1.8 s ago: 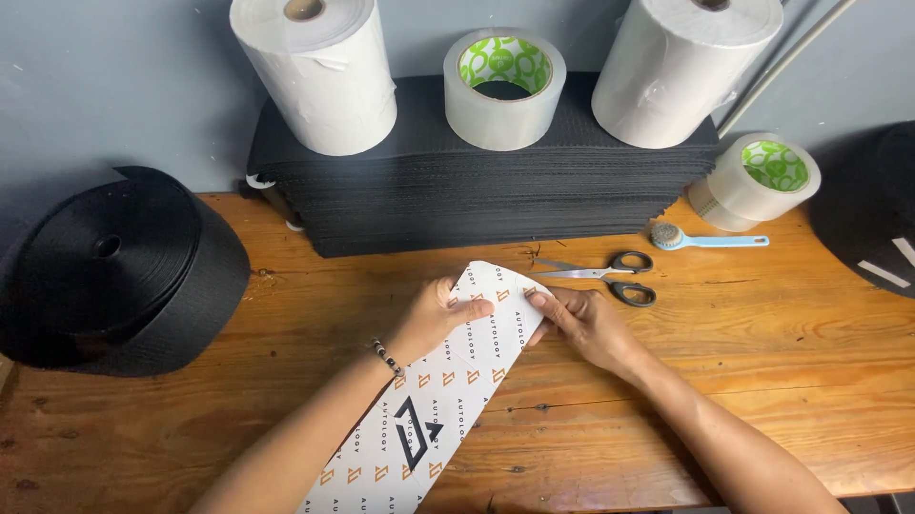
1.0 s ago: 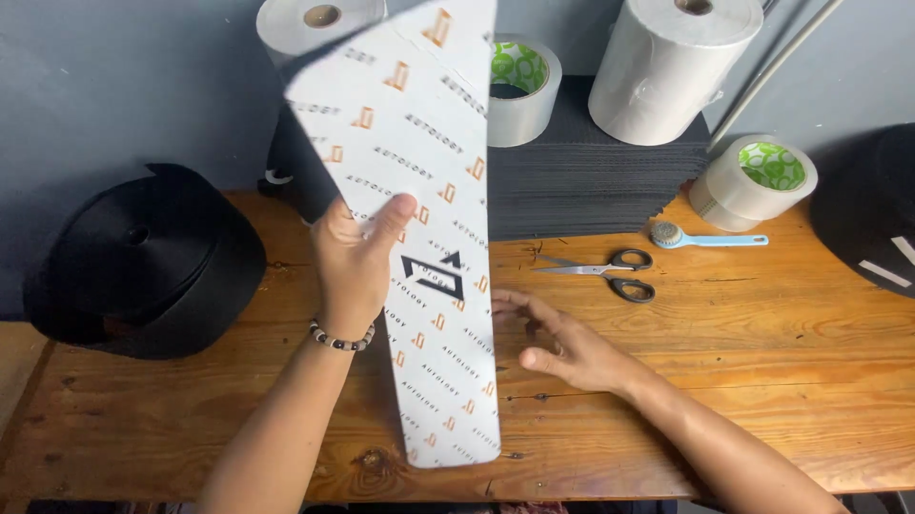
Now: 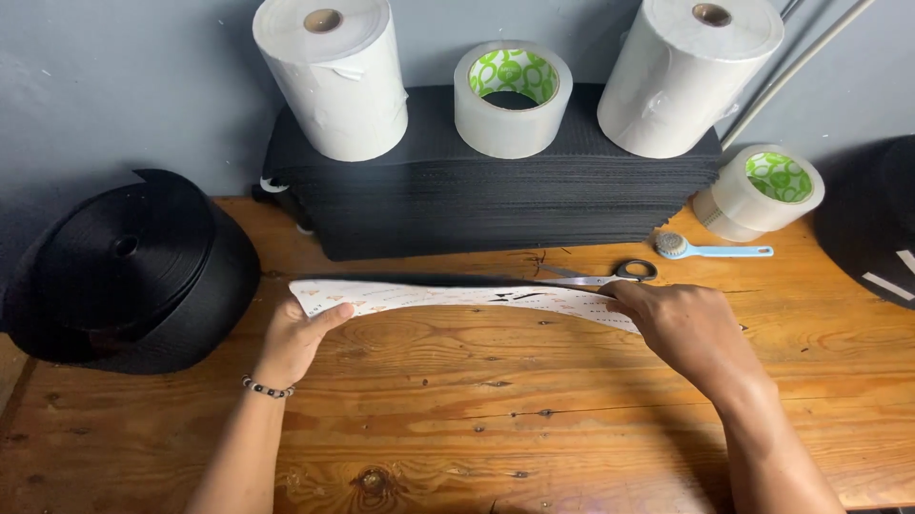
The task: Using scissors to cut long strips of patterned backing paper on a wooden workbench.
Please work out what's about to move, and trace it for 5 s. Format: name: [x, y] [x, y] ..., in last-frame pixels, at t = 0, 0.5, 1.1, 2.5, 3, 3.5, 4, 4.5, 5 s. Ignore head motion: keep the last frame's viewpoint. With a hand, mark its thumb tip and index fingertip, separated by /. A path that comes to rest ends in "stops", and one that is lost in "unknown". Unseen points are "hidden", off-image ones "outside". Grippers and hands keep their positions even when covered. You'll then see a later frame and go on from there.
white patterned backing paper strip with black underside: [493, 296] [490, 312] [451, 281] [445, 292] [438, 303] [423, 356] [418, 391] [424, 382] [421, 377]
left hand: [349, 310]/[326, 330] [343, 327]/[282, 340] [304, 310]/[306, 317] [284, 296]/[280, 317] [282, 308]/[274, 331] [230, 387]/[217, 373] [533, 323]/[497, 325] [511, 309]/[480, 319] [499, 301]/[469, 315]
right hand: [620, 306]/[630, 306] [603, 311]/[621, 301] [624, 277]/[638, 283] [625, 282]/[634, 281] [615, 287]/[616, 284] [578, 314]/[605, 314] [556, 315]/[568, 315] [549, 305]/[564, 315] [547, 295]/[553, 313]

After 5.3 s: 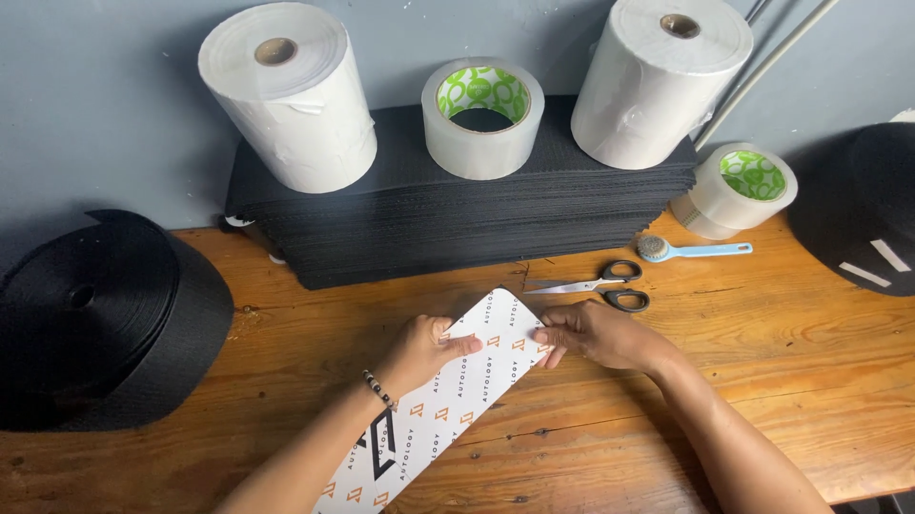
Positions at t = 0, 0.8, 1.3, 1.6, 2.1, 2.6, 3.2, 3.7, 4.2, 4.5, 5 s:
white patterned backing paper strip with black underside: [400, 430] [404, 432] [395, 418] [394, 417] stops
black-handled scissors: [598, 284] [598, 284] [597, 283] [593, 285] [568, 278] [589, 283] [596, 310] [562, 349] [587, 321] [566, 331] [559, 329]
left hand: [479, 341]/[446, 357] [474, 333]/[449, 358] [451, 315]/[420, 343] [450, 313]/[415, 342] [440, 313]/[434, 335] [435, 310]/[418, 334] [441, 312]/[406, 335] [440, 312]/[414, 335] [439, 312]/[413, 336] [437, 304]/[415, 338] [432, 300]/[413, 335]
right hand: [531, 339]/[540, 355] [518, 302]/[516, 314] [626, 297]/[622, 271] [624, 301]/[625, 282] [589, 303]/[584, 287] [617, 320]/[603, 329] [627, 338]/[615, 350] [585, 377]/[583, 384] [606, 355]/[601, 357] [567, 367]/[583, 355] [561, 363]/[579, 351]

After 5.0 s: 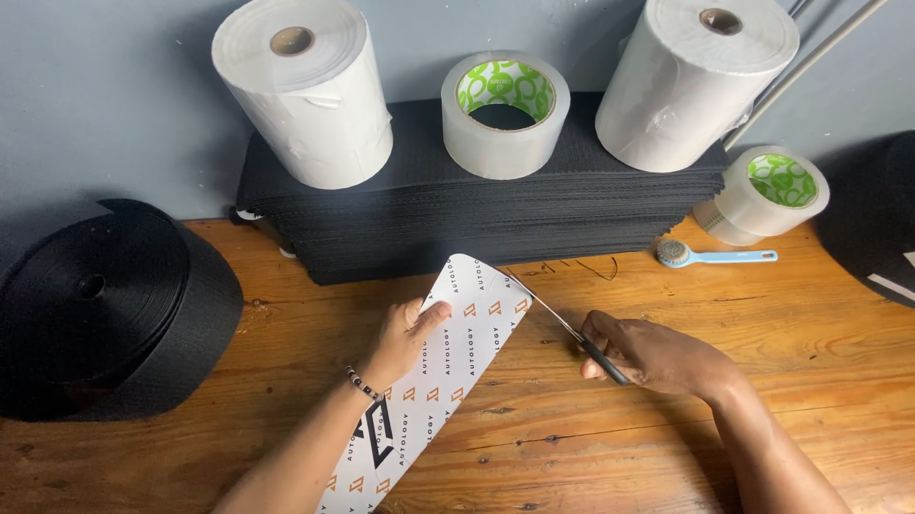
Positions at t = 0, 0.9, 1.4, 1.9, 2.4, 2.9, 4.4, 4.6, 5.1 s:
black-handled scissors: [579, 337] [575, 333] [566, 334] stops
right hand: [577, 369]/[594, 356] [568, 369]/[588, 350] [562, 366]/[583, 351] stops

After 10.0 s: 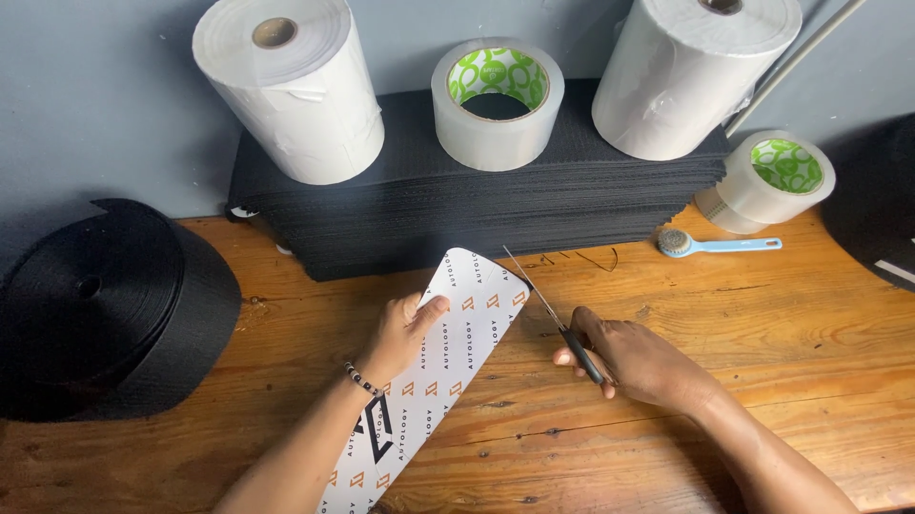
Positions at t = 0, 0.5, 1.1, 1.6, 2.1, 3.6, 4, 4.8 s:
right hand: [561, 354]/[585, 356] [560, 350]/[583, 350] [560, 369]/[581, 352] [554, 366]/[577, 353] [560, 374]/[578, 347] [555, 372]/[576, 345] [553, 354]/[575, 343] [560, 350]/[577, 351]

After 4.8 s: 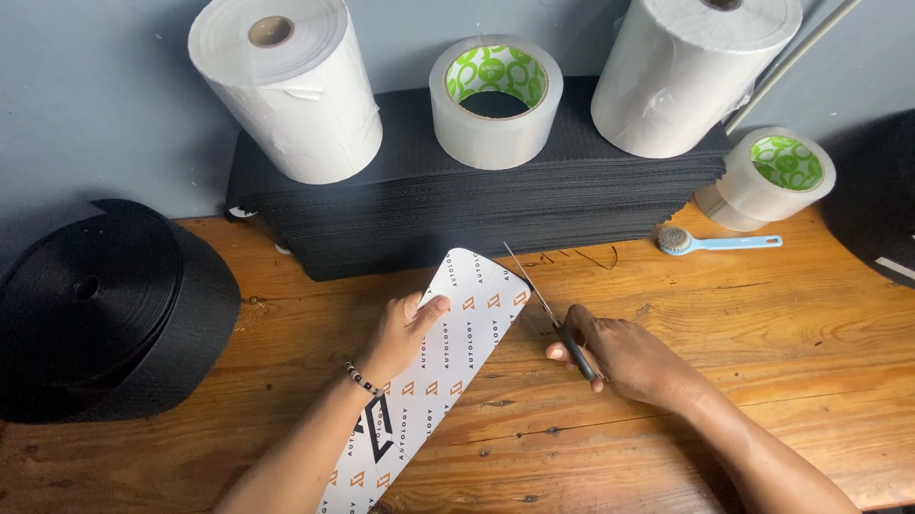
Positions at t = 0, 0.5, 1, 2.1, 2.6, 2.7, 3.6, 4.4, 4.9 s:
right hand: [560, 349]/[577, 350] [558, 349]/[573, 355] [558, 354]/[580, 345] [558, 350]/[578, 341] [556, 345]/[577, 348] [560, 344]/[576, 347] [551, 354]/[575, 342] [556, 349]/[576, 350] [563, 379]/[585, 346]

